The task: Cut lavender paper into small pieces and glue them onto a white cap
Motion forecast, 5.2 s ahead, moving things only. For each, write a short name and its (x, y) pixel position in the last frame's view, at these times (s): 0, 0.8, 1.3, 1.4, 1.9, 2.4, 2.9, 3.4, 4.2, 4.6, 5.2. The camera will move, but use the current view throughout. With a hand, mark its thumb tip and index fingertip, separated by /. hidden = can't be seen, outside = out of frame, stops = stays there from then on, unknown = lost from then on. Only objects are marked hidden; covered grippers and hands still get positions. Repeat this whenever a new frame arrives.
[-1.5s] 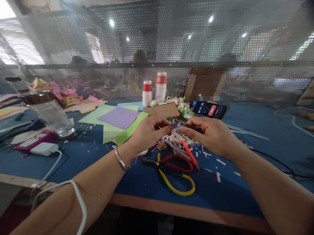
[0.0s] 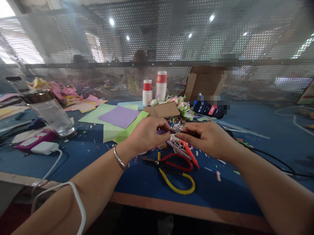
lavender paper strip: (162, 132) (162, 133) (162, 133) (162, 132) (162, 133) (160, 129) (174, 131) (169, 147) (184, 141) (187, 142) (194, 148)
small dark metal thread snips: (186, 133) (187, 133) (187, 134) (187, 133) (187, 134) (191, 124) (191, 123) hidden hidden hidden hidden
left hand: (167, 135)/(169, 135) (168, 135)/(170, 136) (168, 135)/(169, 136) (168, 135)/(170, 135) (168, 136)/(170, 136) (174, 132)/(169, 135) (182, 131)/(178, 132) (178, 137)/(175, 136) (182, 128)/(174, 129) (183, 129)/(175, 130) (183, 130)/(177, 130)
right hand: (175, 135)/(192, 142) (175, 137)/(191, 142) (175, 136)/(192, 142) (176, 136)/(192, 142) (176, 136)/(192, 143) (180, 127)/(190, 134) (178, 127)/(181, 132) (174, 132)/(180, 135) (179, 126)/(181, 134) (178, 125)/(181, 134) (179, 127)/(183, 136)

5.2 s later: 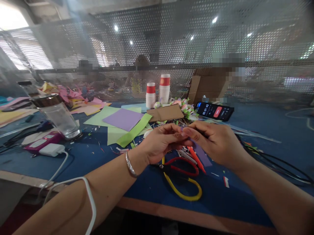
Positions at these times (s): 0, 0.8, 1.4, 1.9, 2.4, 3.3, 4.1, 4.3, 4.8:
lavender paper strip: (200, 152) (183, 142) (178, 141) (177, 145) (183, 147) (186, 139) (187, 135) (186, 133) (185, 142)
small dark metal thread snips: hidden (191, 125) (195, 124) (197, 121) (199, 122) (201, 118) (204, 114) (203, 114) (198, 117)
left hand: (188, 134)/(182, 134) (183, 129)/(175, 130) (181, 129)/(177, 130) (181, 132)/(178, 132) (186, 133)/(179, 135) (195, 159)/(189, 153) (192, 153)/(189, 148) (193, 151)/(190, 145) (191, 140)/(182, 140)
right hand: (184, 130)/(188, 140) (181, 131)/(187, 138) (181, 131)/(184, 132) (183, 130)/(186, 131) (187, 126)/(188, 130) (189, 122)/(190, 126) (191, 119)/(195, 124) (190, 119)/(193, 125) (184, 128)/(186, 128)

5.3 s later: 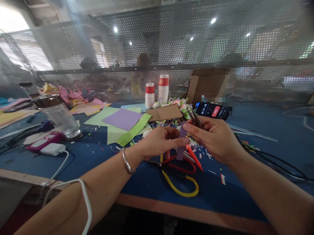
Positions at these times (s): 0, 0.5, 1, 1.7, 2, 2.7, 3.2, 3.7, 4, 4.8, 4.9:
lavender paper strip: (182, 142) (177, 146) (178, 147) (173, 144) (172, 143) (172, 144) (173, 144) (176, 143) (176, 137) (181, 129) (177, 126)
small dark metal thread snips: (194, 117) (193, 124) (192, 122) (193, 120) (195, 117) (192, 119) (193, 118) (193, 118) (193, 118) (199, 115) (196, 115)
left hand: (193, 141)/(185, 144) (186, 133)/(175, 133) (184, 133)/(176, 134) (182, 132)/(176, 135) (182, 131)/(177, 133) (183, 131)/(176, 133) (178, 128)/(178, 130) (184, 134)/(175, 130) (182, 130)/(171, 125) (181, 139)/(177, 138) (178, 134)/(174, 133)
right hand: (182, 127)/(184, 129) (179, 129)/(180, 132) (181, 128)/(182, 131) (180, 128)/(182, 132) (183, 124)/(186, 128) (180, 127)/(183, 128) (180, 128)/(184, 130) (182, 124)/(182, 128) (181, 126)/(183, 129) (188, 119)/(189, 124) (187, 120)/(188, 125)

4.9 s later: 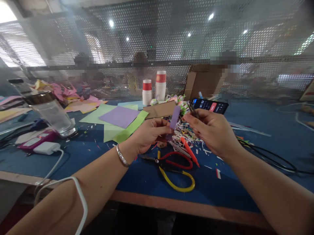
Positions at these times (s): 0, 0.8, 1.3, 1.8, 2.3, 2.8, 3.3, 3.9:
lavender paper strip: (174, 122) (174, 123) (167, 116) (174, 134) (179, 141) (184, 144) (181, 142) (179, 139)
small dark metal thread snips: (192, 110) (191, 118) (190, 123) hidden hidden hidden hidden (191, 115)
left hand: (175, 130)/(171, 130) (166, 131)/(165, 131) (165, 113)/(163, 115) (173, 126)/(171, 127) (179, 132)/(175, 133) (180, 133)/(177, 134) (178, 133)/(175, 133) (173, 126)/(174, 129)
right hand: (183, 116)/(185, 121) (178, 124)/(183, 122) (174, 127)/(179, 130) (175, 124)/(177, 130) (173, 126)/(180, 136) (174, 124)/(185, 138) (181, 118)/(188, 132) (176, 127)/(181, 125)

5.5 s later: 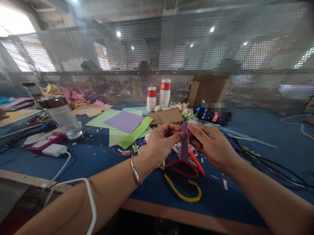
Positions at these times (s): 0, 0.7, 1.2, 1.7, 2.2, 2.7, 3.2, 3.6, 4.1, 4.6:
lavender paper strip: (185, 141) (180, 142) (171, 139) (178, 132) (178, 133) (175, 129) (163, 117) (176, 132) (179, 130) (180, 133)
small dark metal thread snips: hidden hidden hidden hidden (193, 131) (196, 125) (198, 124) (196, 131) (192, 130) (193, 131)
left hand: (189, 134)/(180, 132) (185, 133)/(177, 131) (177, 131)/(174, 129) (177, 134)/(175, 133) (181, 136)/(177, 135) (179, 131)/(176, 128) (165, 115)/(164, 115) (180, 130)/(179, 127) (183, 128)/(179, 130) (184, 133)/(181, 127)
right hand: (188, 124)/(192, 140) (191, 120)/(191, 135) (188, 124)/(187, 137) (181, 133)/(193, 143) (180, 134)/(184, 137) (184, 131)/(186, 134) (185, 129)/(188, 132) (181, 134)/(183, 137) stops

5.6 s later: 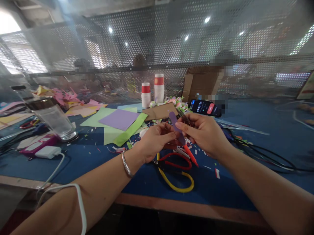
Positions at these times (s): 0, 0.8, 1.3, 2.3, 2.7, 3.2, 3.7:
lavender paper strip: (177, 128) (165, 115) (175, 119) (173, 122) stops
left hand: (181, 132)/(175, 133) (166, 119)/(163, 122) (176, 124)/(169, 127) (175, 126)/(168, 128) (175, 128)/(168, 129) (178, 131)/(163, 117) (171, 134)/(180, 124)
right hand: (174, 123)/(177, 126) (175, 120)/(179, 133) (173, 124)/(182, 136) (171, 127)/(181, 139) (170, 128)/(185, 140) (171, 129)/(185, 139) (169, 131)/(180, 141)

